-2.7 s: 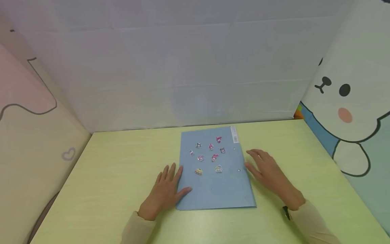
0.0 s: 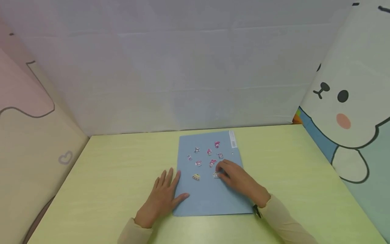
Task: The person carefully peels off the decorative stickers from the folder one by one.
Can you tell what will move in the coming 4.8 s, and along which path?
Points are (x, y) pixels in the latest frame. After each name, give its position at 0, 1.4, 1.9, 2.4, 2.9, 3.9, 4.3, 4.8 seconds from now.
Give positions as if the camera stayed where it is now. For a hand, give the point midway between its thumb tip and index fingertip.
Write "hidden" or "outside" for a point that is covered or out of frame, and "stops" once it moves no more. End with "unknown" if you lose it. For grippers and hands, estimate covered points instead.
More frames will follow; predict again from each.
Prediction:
white cartoon sticker: (216, 176) (224, 169) (237, 160) (248, 159) (255, 162) hidden hidden hidden
right hand: (217, 175) (226, 167) (239, 159) (251, 158) (257, 161) (252, 158) (242, 155) (234, 154)

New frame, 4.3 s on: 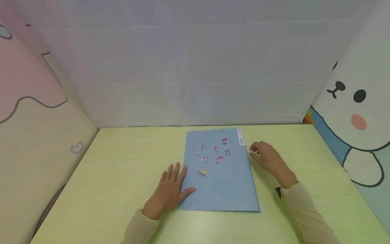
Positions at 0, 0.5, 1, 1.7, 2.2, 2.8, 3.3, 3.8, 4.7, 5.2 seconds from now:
purple cartoon sticker: (228, 152) (228, 152) (228, 152) (228, 152) (228, 153) (227, 152) (230, 152) (235, 152) (246, 151) (253, 150)
right hand: (249, 153) (242, 152) (234, 153) (228, 152) (227, 153) (227, 154) (231, 151) (236, 152) (248, 149) (254, 149)

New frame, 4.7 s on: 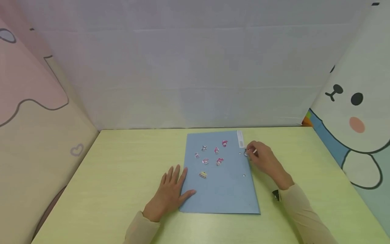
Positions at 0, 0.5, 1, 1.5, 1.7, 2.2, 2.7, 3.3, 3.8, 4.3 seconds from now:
purple cartoon sticker: (246, 153) (252, 152) (257, 154) (262, 156) (262, 157) (263, 157) (262, 157) hidden hidden (263, 156)
right hand: (247, 151) (254, 151) (259, 153) (263, 155) (264, 155) (263, 157) (261, 156) (254, 154) (247, 155) (237, 158)

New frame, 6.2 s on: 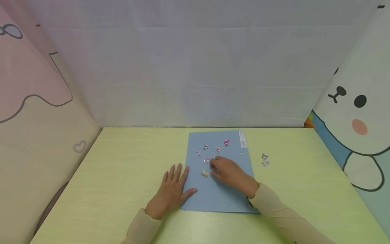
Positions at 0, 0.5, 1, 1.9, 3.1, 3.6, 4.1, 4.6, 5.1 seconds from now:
yellow cartoon sticker: (204, 174) (204, 174) (204, 174) (204, 174) (218, 174) (225, 174) (235, 172) (246, 172) (254, 172)
right hand: (211, 172) (207, 173) (203, 174) (203, 174) (217, 173) (224, 173) (235, 171) (246, 170) (254, 170)

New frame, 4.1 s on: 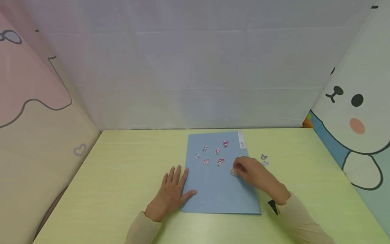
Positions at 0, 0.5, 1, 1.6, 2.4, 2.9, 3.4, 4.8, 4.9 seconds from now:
yellow cartoon sticker: (234, 173) (245, 173) (253, 172) (259, 176) (266, 178) stops
right hand: (234, 171) (245, 171) (253, 170) (259, 174) (264, 176) (265, 176) (265, 175) (260, 172) (258, 169)

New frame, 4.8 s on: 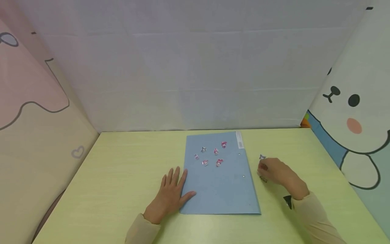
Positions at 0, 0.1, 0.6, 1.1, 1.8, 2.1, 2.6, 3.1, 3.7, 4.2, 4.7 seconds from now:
pink bunny sticker: (219, 163) (219, 163) (219, 163) (219, 163) (219, 163) (219, 163) (219, 163) (219, 163) (219, 163) (223, 163) (231, 164)
right hand: (258, 172) (256, 170) (245, 162) (238, 161) (227, 162) (224, 161) (221, 162) (220, 163) (221, 162) (225, 163) (231, 163)

